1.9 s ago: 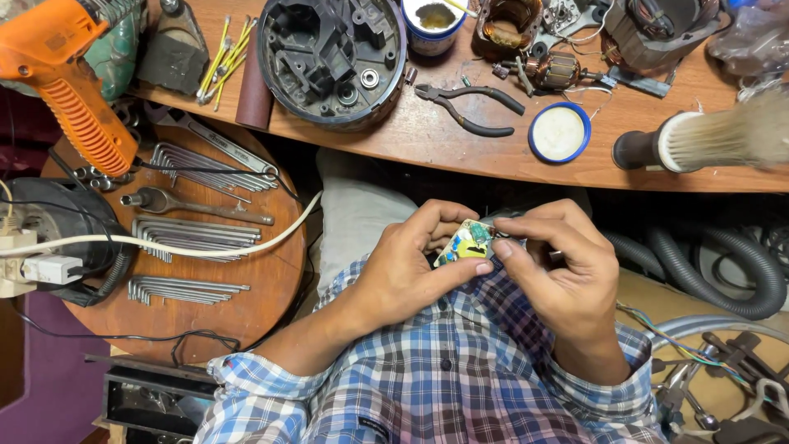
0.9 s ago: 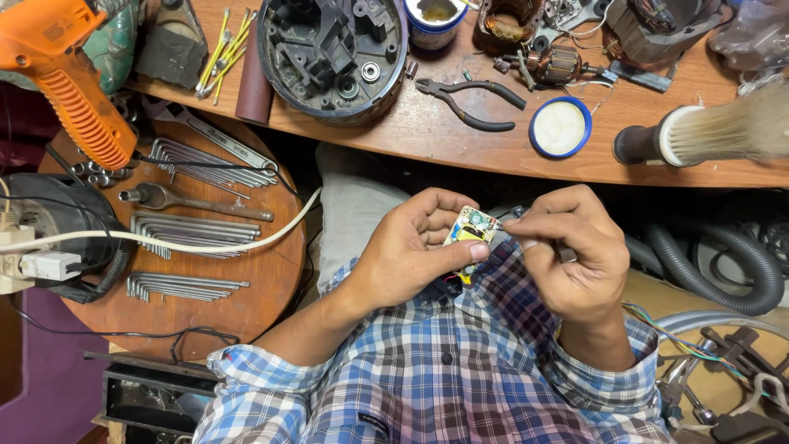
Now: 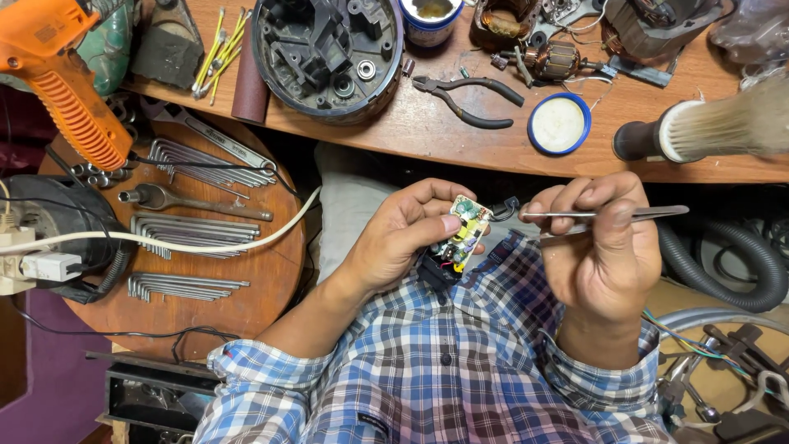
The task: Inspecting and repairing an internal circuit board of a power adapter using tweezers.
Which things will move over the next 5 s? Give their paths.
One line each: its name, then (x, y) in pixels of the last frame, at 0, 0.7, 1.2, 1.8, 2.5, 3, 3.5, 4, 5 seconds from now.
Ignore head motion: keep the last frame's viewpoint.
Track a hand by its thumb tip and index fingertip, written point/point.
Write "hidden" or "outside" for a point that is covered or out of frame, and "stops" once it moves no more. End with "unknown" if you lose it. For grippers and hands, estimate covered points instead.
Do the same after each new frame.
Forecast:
metal tweezers: (602, 216) (580, 211) (582, 186) (607, 191) (550, 220) (558, 227) (612, 218) (597, 213) (564, 197)
left hand: (450, 225)/(472, 199) (451, 223)/(469, 195) (461, 231)/(474, 200) (464, 242)/(469, 199) (463, 246)/(466, 204) (463, 243)/(478, 227) (464, 243)/(476, 218) (460, 238)/(471, 195) (455, 231)/(471, 196)
right hand: (621, 207)/(594, 203) (561, 221)/(565, 193) (561, 197)/(572, 164) (577, 203)/(579, 189) (496, 224)/(498, 210) (495, 215)/(503, 204) (567, 207)/(549, 209) (614, 203)/(590, 202) (556, 212)/(573, 171)

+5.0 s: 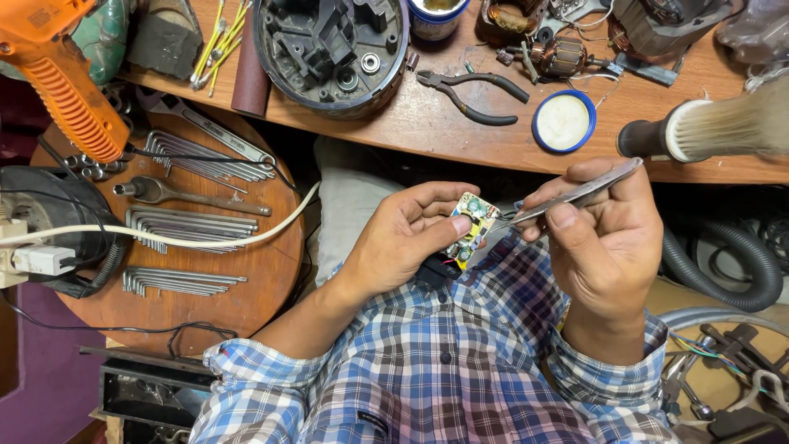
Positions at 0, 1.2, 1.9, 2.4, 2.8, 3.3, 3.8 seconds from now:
metal tweezers: (571, 196) (559, 201) stops
left hand: (459, 228)/(475, 193) (469, 241)/(472, 193) stops
right hand: (562, 211)/(580, 170) (537, 210)/(568, 189) (529, 219)/(556, 191) (535, 221)/(562, 194) stops

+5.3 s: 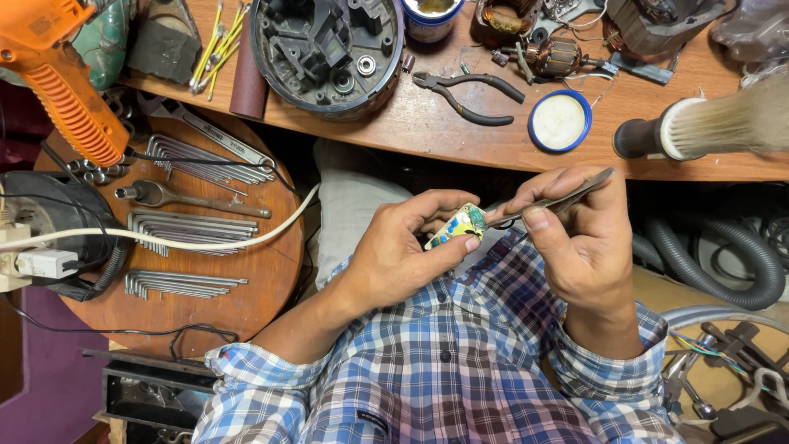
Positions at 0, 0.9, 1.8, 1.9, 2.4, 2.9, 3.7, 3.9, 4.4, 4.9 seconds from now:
power adapter circuit board with attached black plug cover: (457, 226) (462, 229) (460, 230) (459, 237) (460, 231) (456, 196) (453, 197) (453, 197) (435, 201) (433, 200)
metal tweezers: (555, 201) (559, 202) (586, 201) (548, 215) (539, 215) (544, 222) (601, 228) (587, 218) (560, 238) (537, 234)
left hand: (469, 247)/(474, 204) (470, 249)/(477, 206) (471, 252)/(481, 203) (467, 262)/(479, 185) (473, 255)/(474, 167) (453, 227)/(458, 180) (435, 202)/(460, 184) (435, 202)/(463, 185) (411, 200)/(464, 185) (412, 196)/(479, 186)
right hand: (531, 218)/(559, 193) (536, 222)/(562, 194) (554, 216)/(558, 198) (507, 236)/(499, 205) (500, 218)/(489, 218) (500, 209)/(486, 197) (684, 218)/(602, 209) (609, 219)/(590, 200) (537, 247)/(552, 225) (519, 247)/(530, 217)

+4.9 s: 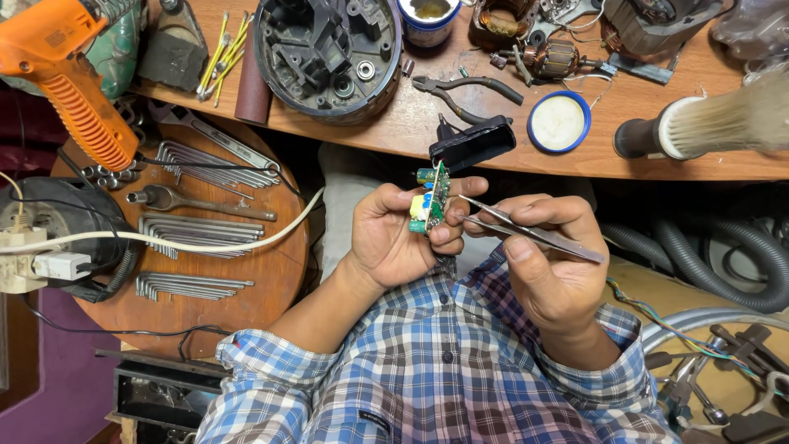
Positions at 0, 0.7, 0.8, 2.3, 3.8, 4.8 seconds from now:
power adapter circuit board with attached black plug cover: (430, 200) (441, 192) (446, 192) (448, 220) (459, 228) (462, 195)
metal tweezers: (533, 233) (536, 225) (540, 225) (561, 226) (592, 210) (553, 219)
left hand: (409, 196)/(476, 186) (418, 191)/(466, 175) (423, 196)/(464, 176) (463, 238)/(454, 220) (459, 269)/(464, 235) (448, 212)/(456, 179)
right hand: (514, 246)/(525, 216) (511, 235)/(531, 210) (518, 234)/(537, 209) (550, 232)/(559, 210) (589, 212)/(584, 181) (490, 229)/(523, 202)

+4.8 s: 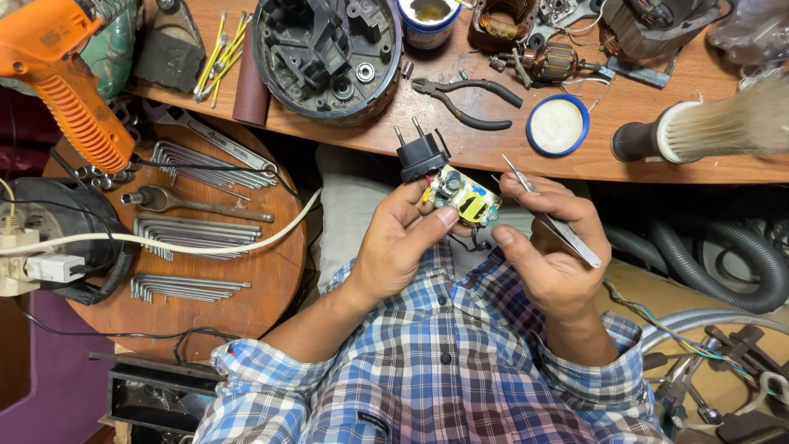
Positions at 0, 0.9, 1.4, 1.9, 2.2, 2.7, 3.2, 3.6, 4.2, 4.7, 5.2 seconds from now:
power adapter circuit board with attached black plug cover: (462, 197) (470, 214) (473, 215) (474, 212) (462, 198) (454, 215) (438, 217) (431, 214) (436, 206) (434, 205) (442, 208)
metal tweezers: (554, 221) (570, 221) (556, 226) (561, 218) (555, 214) (568, 203) (558, 210) stops
left hand: (449, 214)/(457, 181) (475, 235)/(468, 194) (476, 232)/(469, 188) (445, 190)/(466, 191) (444, 185)/(455, 177) (439, 186)/(463, 187) (433, 202)/(457, 192) (424, 194)/(444, 199) (417, 188)/(479, 193) (413, 186)/(492, 192) (423, 190)/(491, 189)
right hand: (491, 231)/(523, 204) (541, 219)/(555, 198) (529, 226)/(547, 210) (543, 219)/(563, 204) (542, 229)/(560, 199) (570, 215)/(568, 193) (556, 217)/(549, 201) (553, 219)/(546, 203) (545, 221)/(537, 203) (542, 221)/(536, 201) (546, 219)/(544, 197)

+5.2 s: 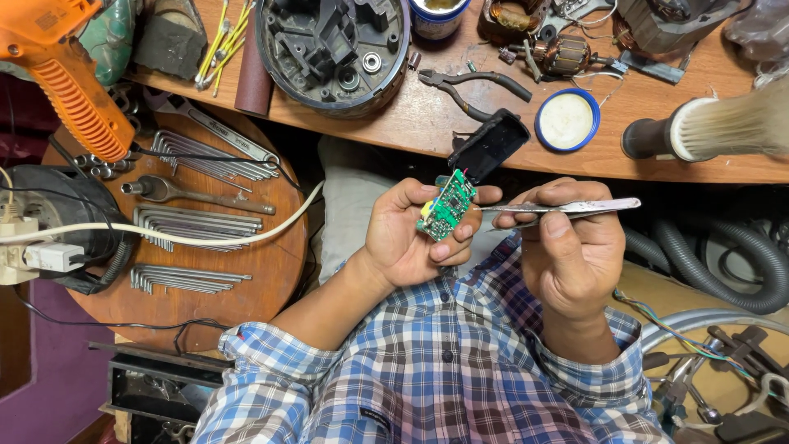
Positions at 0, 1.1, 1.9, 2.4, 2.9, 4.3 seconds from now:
power adapter circuit board with attached black plug cover: (446, 206) (472, 218) stops
metal tweezers: (561, 208) (554, 189) (546, 188) (549, 192) (545, 194) (582, 199)
left hand: (427, 187)/(496, 187) (458, 197)/(488, 189) stops
right hand: (552, 219)/(551, 197) (527, 193)/(543, 180) (522, 192)/(535, 181) (530, 194)/(543, 183) (526, 196)/(539, 187) (580, 197)/(590, 187)

